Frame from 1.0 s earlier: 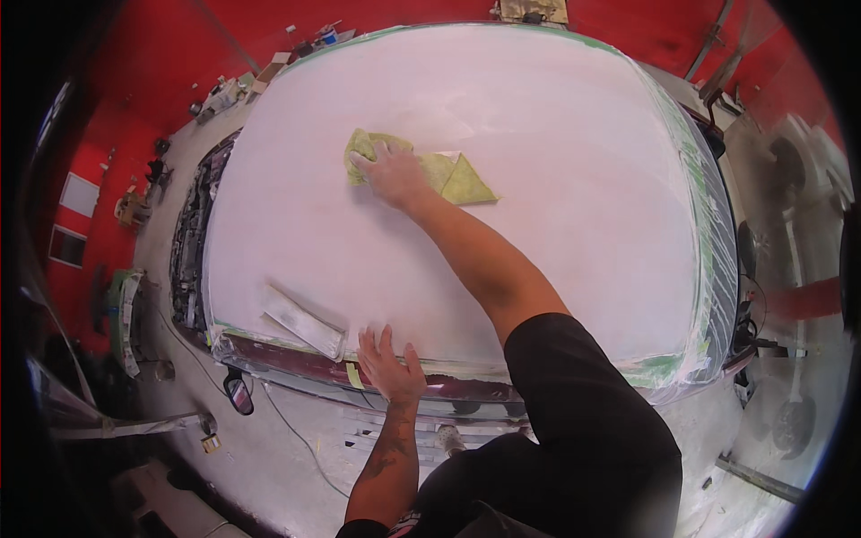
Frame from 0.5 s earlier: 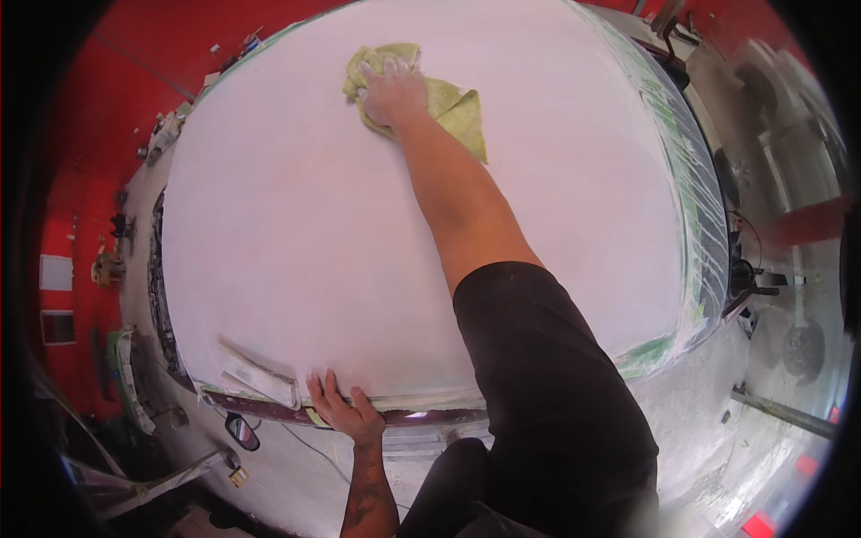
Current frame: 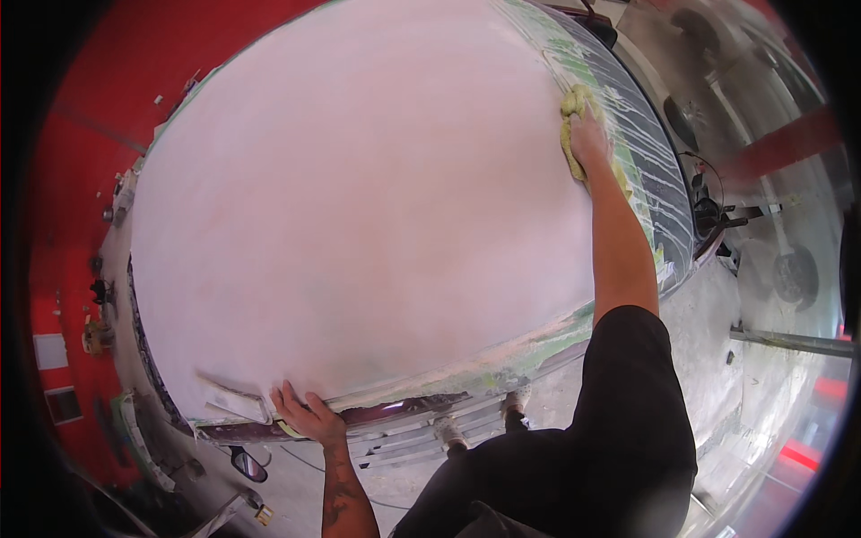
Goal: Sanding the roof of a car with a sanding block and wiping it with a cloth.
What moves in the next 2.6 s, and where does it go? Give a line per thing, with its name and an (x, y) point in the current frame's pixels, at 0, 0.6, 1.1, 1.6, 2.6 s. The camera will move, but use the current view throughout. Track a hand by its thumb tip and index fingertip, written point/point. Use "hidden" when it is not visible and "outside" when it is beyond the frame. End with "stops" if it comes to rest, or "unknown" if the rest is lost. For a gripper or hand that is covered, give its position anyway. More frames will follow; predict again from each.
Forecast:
yellow-green cloth: (581, 134) (459, 91) (534, 73) (604, 187) (378, 366)
left hand: (307, 395)/(285, 384) (302, 399)/(280, 390) (303, 406)/(282, 397) (294, 382)/(274, 372) outside
right hand: (571, 117)/(585, 100) (415, 86)/(407, 61) (513, 49)/(521, 35) (589, 176)/(601, 149) (348, 392)/(332, 384)

